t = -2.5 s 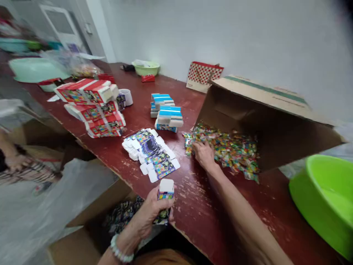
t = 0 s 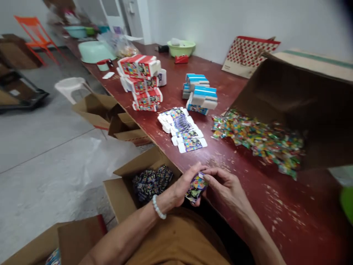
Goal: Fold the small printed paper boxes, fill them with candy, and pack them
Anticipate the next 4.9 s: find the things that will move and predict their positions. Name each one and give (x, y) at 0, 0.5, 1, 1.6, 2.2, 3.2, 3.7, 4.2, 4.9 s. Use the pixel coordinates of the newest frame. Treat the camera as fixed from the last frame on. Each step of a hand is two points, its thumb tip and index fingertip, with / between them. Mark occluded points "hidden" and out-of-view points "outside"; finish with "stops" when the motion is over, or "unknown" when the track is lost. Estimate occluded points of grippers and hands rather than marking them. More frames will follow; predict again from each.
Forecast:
small purple printed paper box: (196, 187) (194, 179) (177, 174) hidden hidden hidden hidden hidden hidden
small purple printed paper box: (192, 144) (192, 144) (192, 144) (190, 143) (204, 172) (204, 172) (205, 178) (203, 171) (207, 169)
left hand: (200, 164)/(212, 176) (198, 160)/(205, 166) (180, 155)/(186, 157) (173, 152)/(169, 141) (209, 180)/(218, 187) (215, 188)/(209, 192) (221, 189)/(218, 188) (218, 184)/(212, 186) (210, 168)/(205, 155)
right hand: (203, 174)/(199, 174) (192, 182)/(196, 166) (175, 187)/(177, 159) (198, 142)/(204, 140) (215, 156)/(211, 153) (211, 174)/(211, 164) (217, 181)/(217, 181) (213, 171)/(214, 166) (216, 163)/(214, 157)

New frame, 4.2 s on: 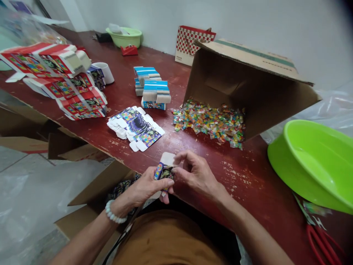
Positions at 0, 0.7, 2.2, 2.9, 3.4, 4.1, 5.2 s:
small purple printed paper box: (164, 174) (168, 171) (162, 175) (139, 232) (153, 189) (155, 191) (152, 185)
orange wrapped candy: hidden hidden hidden (193, 137) (160, 177) hidden hidden
left hand: (178, 185)/(175, 187) (170, 170)/(165, 156) (161, 155)/(169, 154) (144, 229)/(149, 217) (164, 194)/(163, 179) (160, 172)/(162, 161) (156, 162)/(169, 161)
right hand: (172, 172)/(173, 166) (174, 163)/(173, 156) (168, 163)/(162, 159) (194, 137)/(193, 134) (165, 171)/(162, 172) (160, 176)/(160, 166) (155, 174)/(158, 178)

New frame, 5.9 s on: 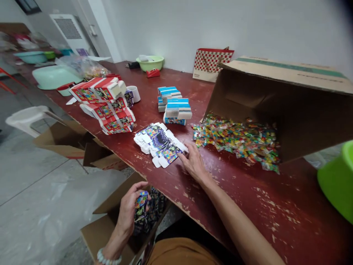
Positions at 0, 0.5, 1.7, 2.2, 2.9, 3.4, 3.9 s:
small purple printed paper box: (172, 154) (174, 154) (157, 197) (157, 234) (165, 246) (170, 227) (151, 219)
left hand: (145, 190)/(149, 185) (153, 170)/(151, 158) (170, 206)/(176, 195) (176, 254)/(186, 243) outside/(179, 251) (181, 248)/(180, 237) (157, 211)/(160, 210)
right hand: (180, 155)/(183, 147) (184, 147)/(186, 149) unknown

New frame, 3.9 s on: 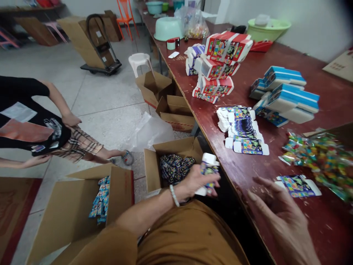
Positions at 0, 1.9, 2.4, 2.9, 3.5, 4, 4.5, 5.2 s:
small purple printed paper box: (209, 177) (245, 203) (248, 204) (245, 202) (253, 198) (254, 195) (262, 193) (257, 192)
left hand: (219, 176)/(217, 177) (249, 196)/(249, 182) (256, 188)/(258, 188) (258, 183)/(257, 183) (261, 173)/(261, 178) (267, 172)/(262, 177) (276, 173)/(270, 178) (268, 173)/(266, 178)
right hand: (249, 196)/(256, 180) (254, 190)/(251, 186) (256, 191)/(259, 193) unknown

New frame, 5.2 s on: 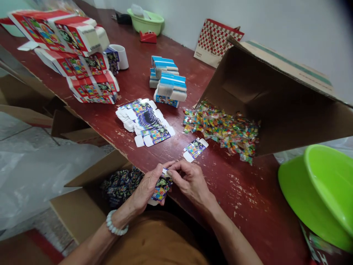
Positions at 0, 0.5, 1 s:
small purple printed paper box: (161, 188) (164, 181) (162, 176)
left hand: (162, 164)/(173, 163) (165, 160)/(175, 160) (162, 153)/(172, 153)
right hand: (170, 171)/(168, 175) (169, 165)/(171, 169) (169, 163)/(169, 164)

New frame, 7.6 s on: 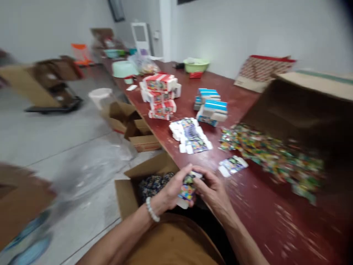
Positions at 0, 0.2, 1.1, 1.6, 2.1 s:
small purple printed paper box: (188, 188) (197, 188) stops
left hand: (194, 167)/(200, 185) (199, 165)/(206, 185) (202, 171)/(211, 169) (202, 175)/(211, 171) (203, 177)/(209, 172)
right hand: (197, 181)/(194, 171) (202, 179)/(200, 170) (209, 175)/(207, 179) (210, 176)/(207, 181) (211, 178)/(205, 181)

